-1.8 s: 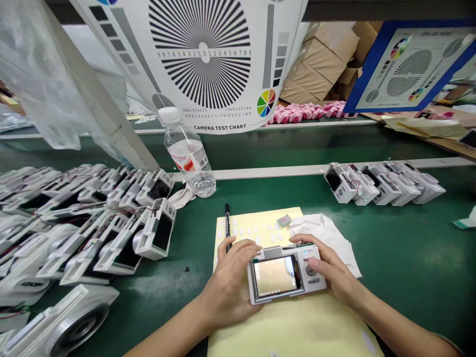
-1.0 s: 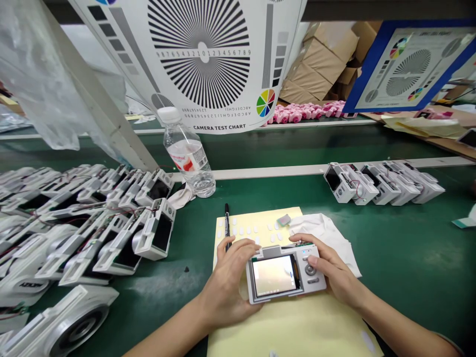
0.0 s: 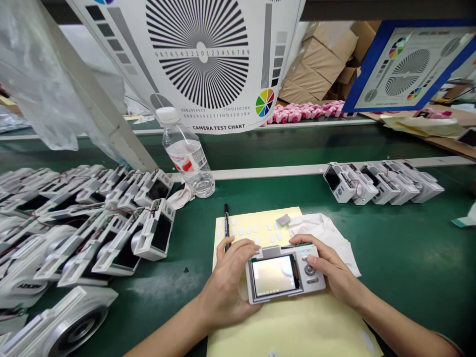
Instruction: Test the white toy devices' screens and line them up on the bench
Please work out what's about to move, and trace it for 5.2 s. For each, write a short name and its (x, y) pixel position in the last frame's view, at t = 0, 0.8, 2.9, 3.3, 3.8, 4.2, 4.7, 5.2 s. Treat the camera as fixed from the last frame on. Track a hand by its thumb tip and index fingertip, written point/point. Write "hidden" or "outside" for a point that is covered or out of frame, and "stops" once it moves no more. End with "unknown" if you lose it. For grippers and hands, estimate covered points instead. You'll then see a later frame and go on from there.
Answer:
white toy camera with flip screen: (286, 274) (284, 274) hidden (284, 296) (291, 290) (291, 292) (290, 294) (289, 303)
left hand: (260, 286)/(261, 253) (263, 302)/(262, 248) (212, 255)/(255, 252) outside/(261, 264) (261, 316)/(266, 271) (260, 321)/(266, 270) (261, 328)/(267, 273) outside/(273, 288)

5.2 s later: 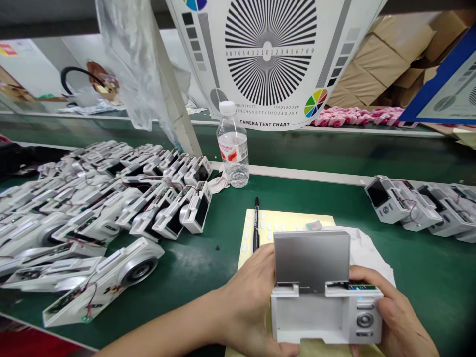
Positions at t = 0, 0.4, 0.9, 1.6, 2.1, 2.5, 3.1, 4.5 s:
white toy camera with flip screen: (324, 305) (324, 307) (324, 305) (323, 302) (324, 302) (322, 301) (324, 298) (313, 278)
left hand: outside/(311, 285) outside/(318, 276) outside/(315, 273) (293, 354)/(311, 260) (293, 352)/(314, 265) (292, 347)/(316, 268) outside/(311, 257) (285, 316)/(295, 247)
right hand: (379, 293)/(341, 277) (374, 288)/(336, 273) (371, 284)/(336, 271) (366, 279)/(332, 267) (364, 278)/(332, 268) (363, 277)/(333, 269) (361, 267)/(333, 263) (351, 263)/(328, 252)

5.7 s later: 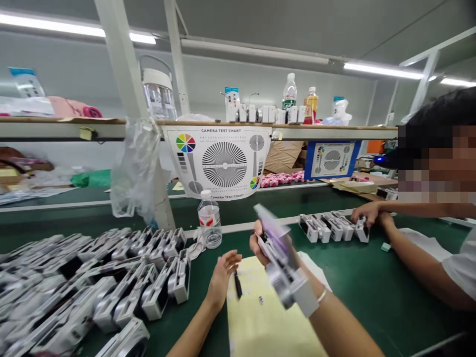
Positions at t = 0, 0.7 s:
white toy camera with flip screen: (288, 273) (254, 277)
left hand: (224, 255)/(239, 253) (224, 269)/(232, 244)
right hand: (271, 232)/(254, 234) (261, 254)/(258, 258)

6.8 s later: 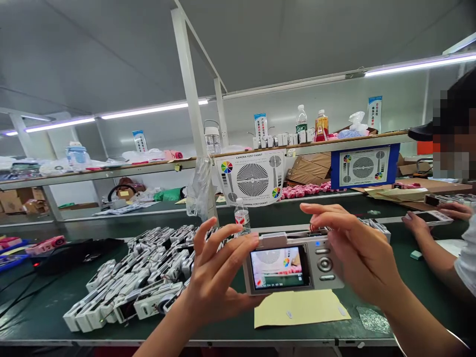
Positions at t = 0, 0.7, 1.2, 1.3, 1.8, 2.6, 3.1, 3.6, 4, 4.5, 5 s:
white toy camera with flip screen: (292, 264) (283, 256) (290, 258) (291, 258) (298, 258) (301, 262) (301, 262) (300, 260) (299, 260) (296, 250) (289, 245)
left hand: (268, 279)/(259, 243) (266, 271)/(255, 238) (273, 275)/(262, 242) (276, 276)/(263, 241) (280, 280)/(261, 241) (282, 286)/(265, 244) (282, 284)/(263, 243) (284, 286)/(263, 241) (278, 281)/(262, 241) (277, 268)/(263, 236) (279, 257)/(277, 239)
right hand: (331, 234)/(313, 230) (320, 244)/(307, 228) (326, 244)/(312, 229) (329, 244)/(313, 227) (352, 251)/(324, 224) (371, 250)/(332, 220) (367, 249)/(329, 222) (364, 248)/(330, 220) (360, 246)/(325, 223) (339, 237)/(313, 206) (299, 249)/(294, 232)

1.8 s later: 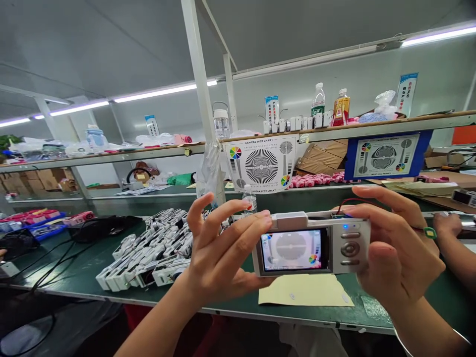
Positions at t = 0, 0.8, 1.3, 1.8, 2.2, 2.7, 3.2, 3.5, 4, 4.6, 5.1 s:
white toy camera with flip screen: (310, 246) (316, 250) (315, 251) (314, 249) (312, 249) (308, 238) (296, 233) (296, 245) stops
left hand: (289, 267)/(271, 226) (292, 274)/(276, 229) (291, 271)/(273, 228) (293, 273)/(273, 226) (287, 267)/(272, 226) (286, 254)/(273, 221) (285, 243)/(284, 226) (286, 254)/(286, 239) stops
right hand: (375, 243)/(343, 212) (403, 244)/(355, 208) (398, 243)/(351, 210) (393, 242)/(352, 208) (388, 238)/(346, 211) (361, 227)/(331, 192) (306, 237)/(302, 221) (304, 251)/(300, 238) (305, 243)/(302, 235) stops

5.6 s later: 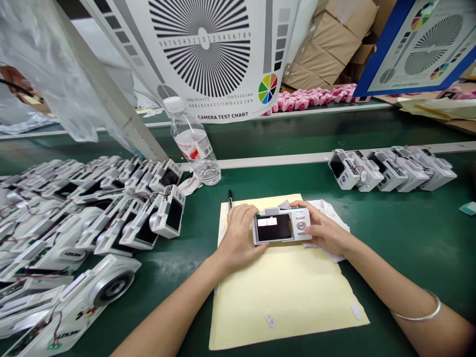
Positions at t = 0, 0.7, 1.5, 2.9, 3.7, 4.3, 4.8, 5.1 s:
right hand: (300, 230)/(291, 207) (297, 229)/(290, 208) (296, 226)/(291, 207) (295, 229)/(290, 206) (294, 227)/(289, 209) (296, 223)/(290, 206) (305, 210)/(292, 209) (304, 209)/(292, 210)

